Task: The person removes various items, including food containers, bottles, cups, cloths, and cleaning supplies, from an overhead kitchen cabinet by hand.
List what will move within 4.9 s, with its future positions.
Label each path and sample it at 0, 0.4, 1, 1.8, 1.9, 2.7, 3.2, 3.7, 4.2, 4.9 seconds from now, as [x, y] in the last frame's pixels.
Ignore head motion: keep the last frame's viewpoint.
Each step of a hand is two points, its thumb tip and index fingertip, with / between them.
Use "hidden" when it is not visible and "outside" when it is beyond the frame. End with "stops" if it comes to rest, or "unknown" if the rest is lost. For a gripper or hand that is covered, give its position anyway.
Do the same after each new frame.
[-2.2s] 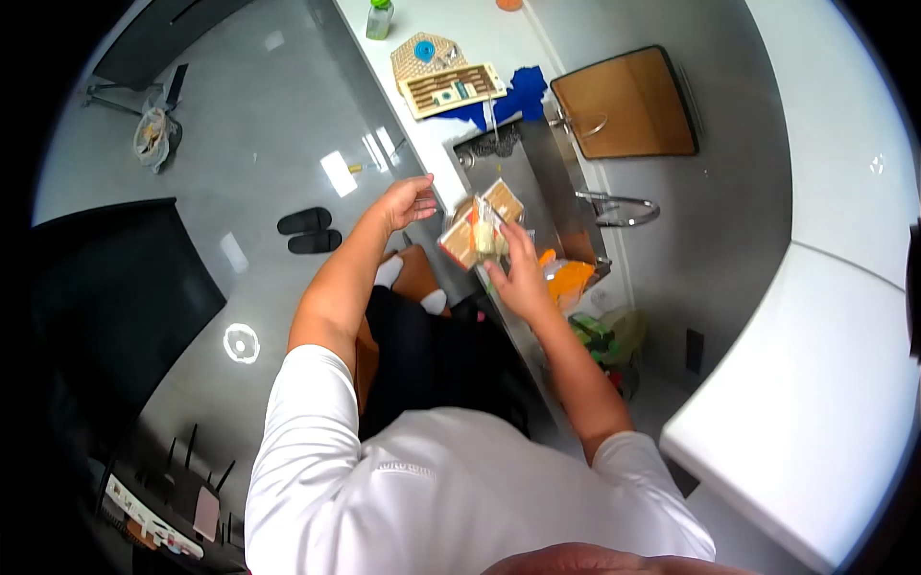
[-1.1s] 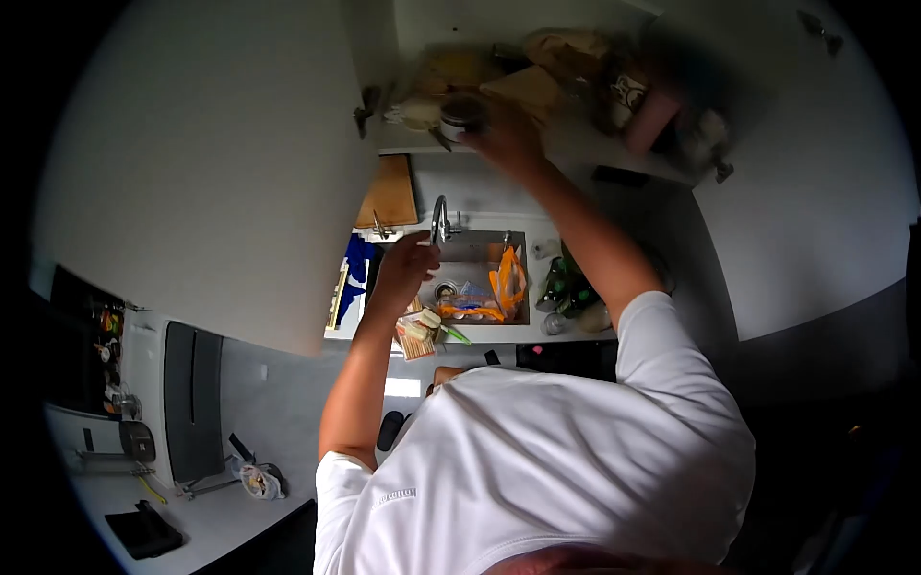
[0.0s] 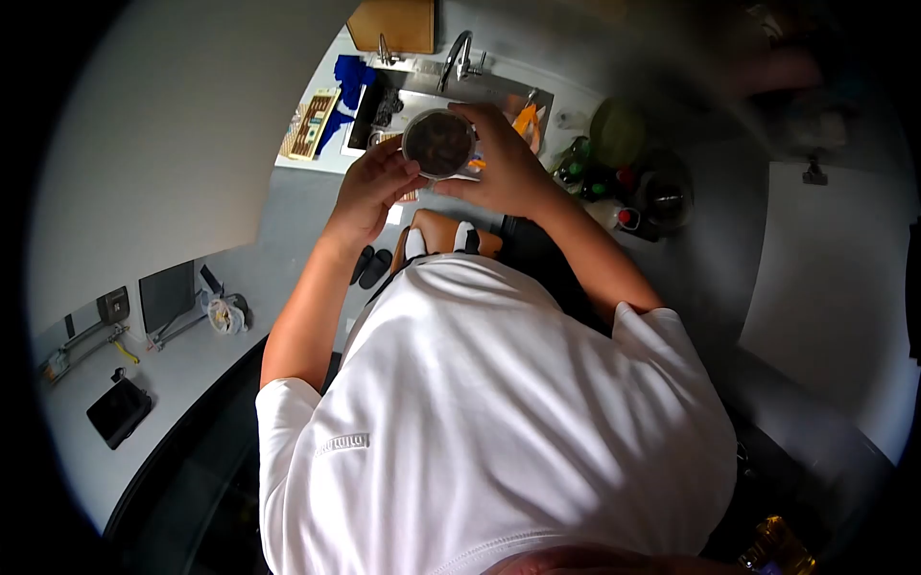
clear jar with dark contents: [439, 144] [471, 190] [517, 206] [523, 202] stops
pink bottle: [775, 73] [775, 73] [775, 73] [775, 73] [775, 73] [788, 66] [776, 64] [672, 35] [598, 49] [518, 142]
blue and clear plastic packet: hidden hidden hidden hidden hidden hidden hidden hidden [857, 87] [578, 135]
left hand: [413, 165]/[418, 137] [452, 192]/[441, 183] [482, 195]/[474, 197] [491, 150]/[492, 142] [498, 132]/[502, 123] [474, 102]/[478, 93] [544, 119]/[545, 108] [707, 96]/[687, 44] [633, 90]/[615, 50] [528, 181]/[525, 140]
right hand: [442, 183]/[457, 108] [486, 190]/[476, 184] [516, 206]/[516, 209] [555, 162]/[552, 146] [582, 136]/[584, 110] [760, 60]/[789, 93] [756, 67]/[785, 95] [674, 90]/[717, 61] [835, 84]/[841, 100] [566, 174]/[576, 161]

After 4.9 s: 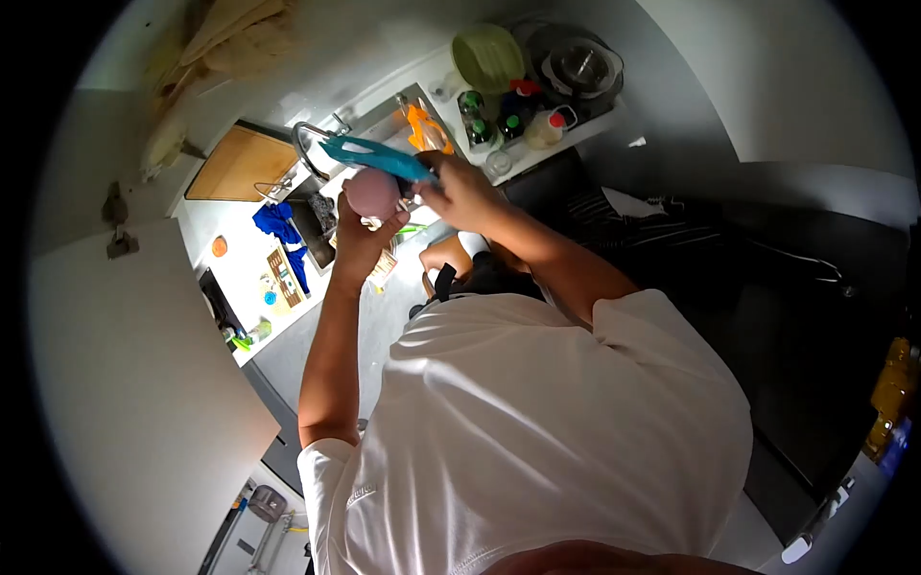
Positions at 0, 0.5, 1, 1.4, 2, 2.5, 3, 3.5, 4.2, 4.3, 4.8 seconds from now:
pink bottle: [373, 194] [414, 222] [404, 183] [402, 203] [420, 209] [427, 205] [439, 200] stops
blue and clear plastic packet: [380, 158] [454, 199] [434, 138] [436, 184] [426, 125] [421, 137] stops
left hand: [405, 216]/[376, 186] [433, 229]/[420, 216] [421, 187]/[407, 177] [417, 208]/[402, 194] [432, 217]/[418, 203] [438, 211]/[424, 196] [445, 207]/[431, 190] [432, 225]/[423, 211] [406, 249]/[396, 236] [406, 238]/[394, 223] [304, 128]/[290, 105]
right hand: [418, 185]/[417, 164] [461, 211]/[470, 202] [437, 142]/[446, 137] [443, 182]/[445, 181] [432, 131]/[438, 123] [441, 200]/[443, 180] [441, 206]/[439, 184] [441, 202]/[441, 181] [446, 210]/[449, 168] [437, 208]/[443, 166] [297, 15]/outside

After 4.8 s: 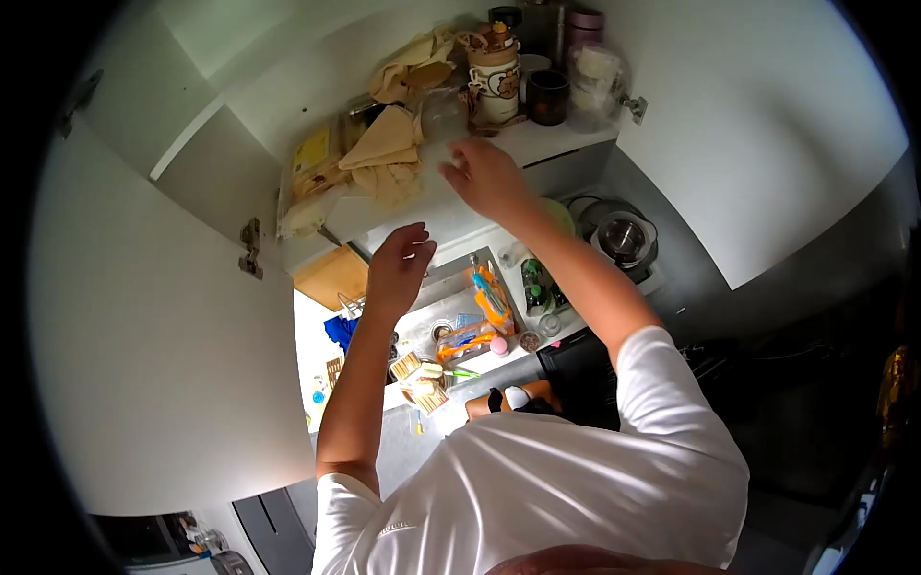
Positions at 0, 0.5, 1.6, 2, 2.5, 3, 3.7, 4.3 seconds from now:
bunch of cream cloths: [386, 147] [386, 147] [384, 126] [376, 95] [345, 201] [323, 204] [342, 318] [347, 345]
left hand: [431, 246]/[422, 229] [394, 296]/[388, 285] [391, 96]/[384, 93] [363, 74]/[344, 61] [335, 240]/[316, 219] [341, 238]/[323, 221] [328, 316]/[324, 302] [339, 350]/[332, 334]
right hand: [443, 170]/[455, 153] [416, 128]/[412, 132] [447, 131]/[442, 134] [444, 135]/[440, 139] [387, 182]/[402, 155] [367, 206]/[355, 184] [343, 153]/[353, 159] [317, 147]/[329, 150]

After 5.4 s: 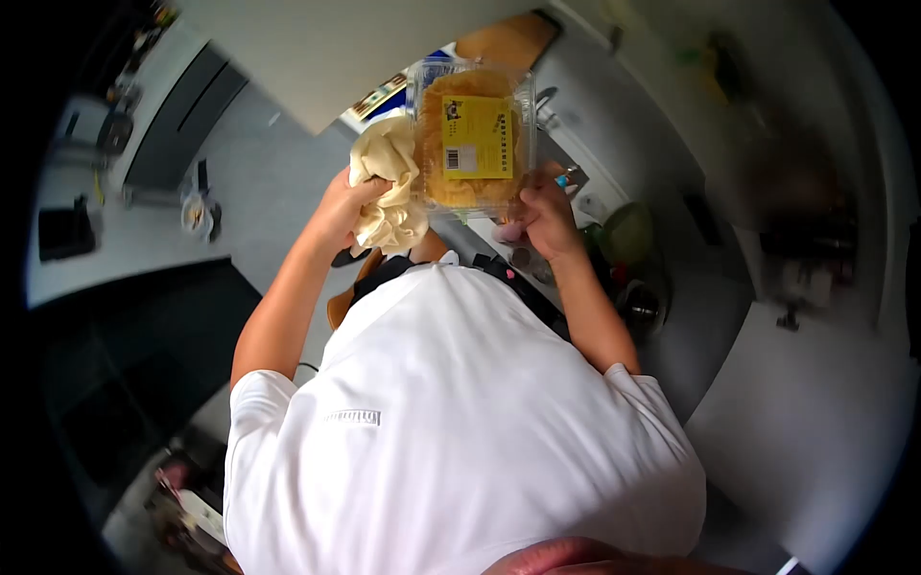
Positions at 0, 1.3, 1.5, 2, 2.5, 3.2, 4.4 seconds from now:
bunch of cream cloths: [389, 184] [368, 205] [367, 203] [387, 168] [408, 49] hidden [606, 129]
clear food box with yellow label: [473, 139] [405, 78] [406, 51] [385, 35] [385, 35] hidden hidden
scissors with pale handles: [591, 22] [591, 22] [591, 22] [591, 22] [591, 22] [591, 22] [711, 106]
translucent bag with pale yellow contents: outside outside outside outside outside outside [751, 109]
left hand: [390, 183]/[394, 170] [367, 197]/[360, 189] [365, 196]/[359, 188] [389, 155]/[384, 151] [382, 172]/[384, 176] [528, 144]/[527, 145] [674, 99]/[673, 101]
right hand: [524, 193]/[526, 188] [428, 85]/[427, 90] [421, 67]/[428, 76] [390, 172]/[387, 155] [413, 53]/[427, 47] [565, 148]/[566, 148] [714, 94]/[717, 90]

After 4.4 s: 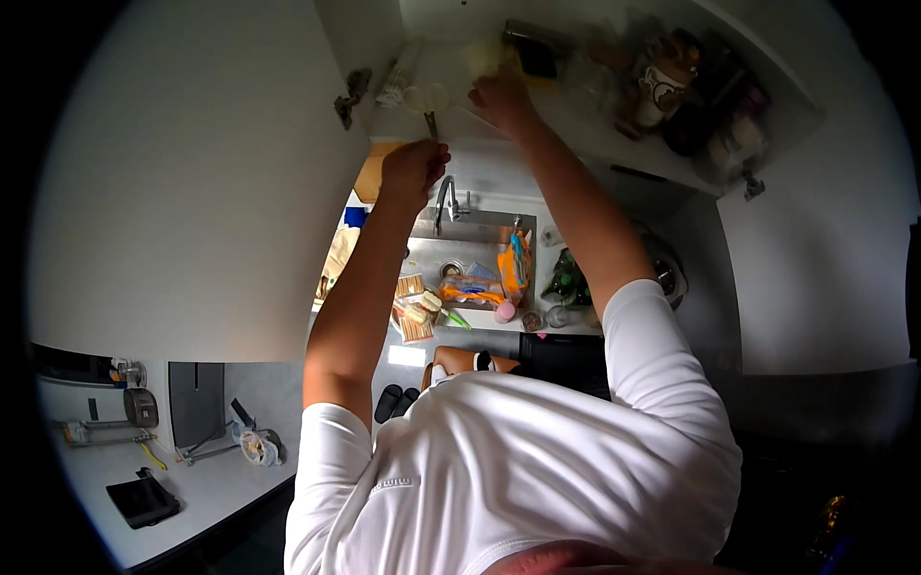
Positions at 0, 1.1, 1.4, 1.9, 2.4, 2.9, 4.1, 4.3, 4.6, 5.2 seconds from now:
scissors with pale handles: [430, 115] [429, 117] [440, 106] [455, 101] stops
translucent bag with pale yellow contents: [486, 60] [481, 101] [511, 61] [551, 71] [563, 105] [532, 120] [527, 139] [529, 134] [542, 153] [535, 141]
thin white straw: [482, 118] [491, 104] [494, 99] [514, 98] [516, 131] [490, 159] [493, 165] [506, 164] [517, 170] [522, 157]
bundle of wrapped white straws: [397, 76] [397, 76] [397, 76] [397, 76] [397, 76] [397, 76] [397, 76] [397, 76] [412, 50] [420, 53]
left hand: [433, 142]/[438, 143] [434, 143]/[440, 147] [442, 133]/[448, 133] [453, 133]/[457, 134] [446, 111]/[445, 113] [413, 133]/[416, 113] [424, 126]/[431, 126] [423, 99]/[405, 87] [409, 84]/[384, 68] [424, 90]/[407, 94]
right hand: [477, 88]/[477, 81] [508, 123]/[514, 114] [491, 95]/[493, 99] [521, 103]/[501, 97] [531, 144]/[511, 135] [510, 171]/[494, 163] [514, 184]/[503, 176] [518, 175]/[510, 166] [534, 191]/[533, 184] [529, 171]/[523, 165]

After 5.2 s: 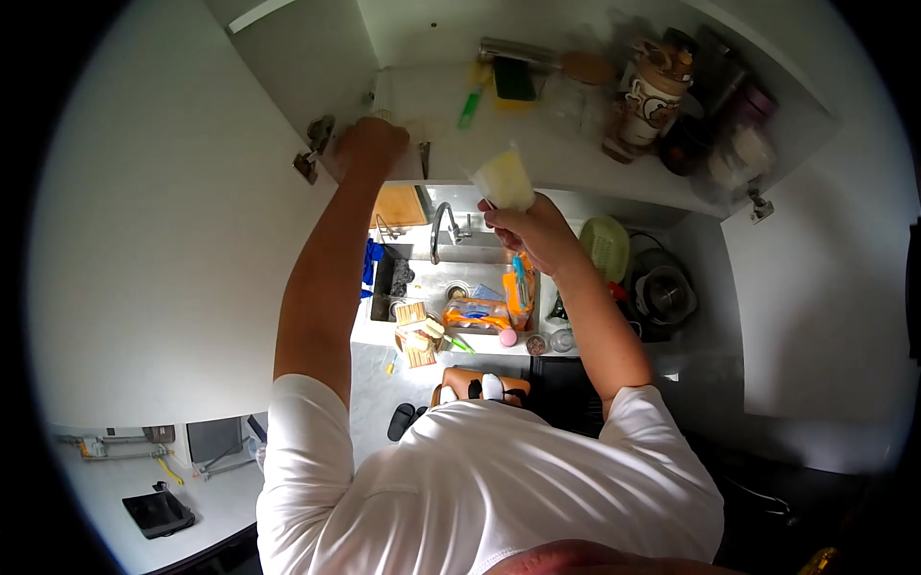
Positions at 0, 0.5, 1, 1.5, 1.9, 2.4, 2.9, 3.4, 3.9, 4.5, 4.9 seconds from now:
scissors with pale handles: [424, 151] [424, 151] [424, 151] [424, 151] [424, 151] [424, 151] [424, 151] [424, 151] [422, 153] [413, 177] hidden
translucent bag with pale yellow contents: [505, 180] [458, 114] [450, 102] [449, 101] [449, 101] [462, 95] [506, 89] [508, 89] [509, 88] [506, 91] [490, 88]
thin white straw: [486, 201] hidden hidden hidden hidden hidden [471, 151] [478, 148] [480, 150] [481, 146] hidden
bundle of wrapped white straws: [381, 101] [402, 118] [416, 131] [416, 131] [416, 131] [416, 131] [416, 131] [417, 133] [416, 145] [411, 161] [393, 360]
left hand: [393, 135]/[380, 139] [408, 146]/[386, 145] [372, 132]/[364, 134] [390, 108]/[376, 113] [375, 131]/[370, 132] [392, 86]/[380, 95] [471, 126]/[455, 128] [422, 129]/[408, 144] [417, 158]/[402, 163] [423, 170]/[406, 182] [419, 336]/[420, 323]
right hand: [490, 218]/[486, 211] [450, 146]/[466, 146] [444, 131]/[460, 133] [445, 129]/[461, 130] [443, 130]/[459, 135] [444, 123]/[457, 127] [478, 107]/[476, 113] [478, 106]/[473, 110] [479, 105]/[475, 109] [475, 105]/[473, 109] [461, 114]/[459, 116]

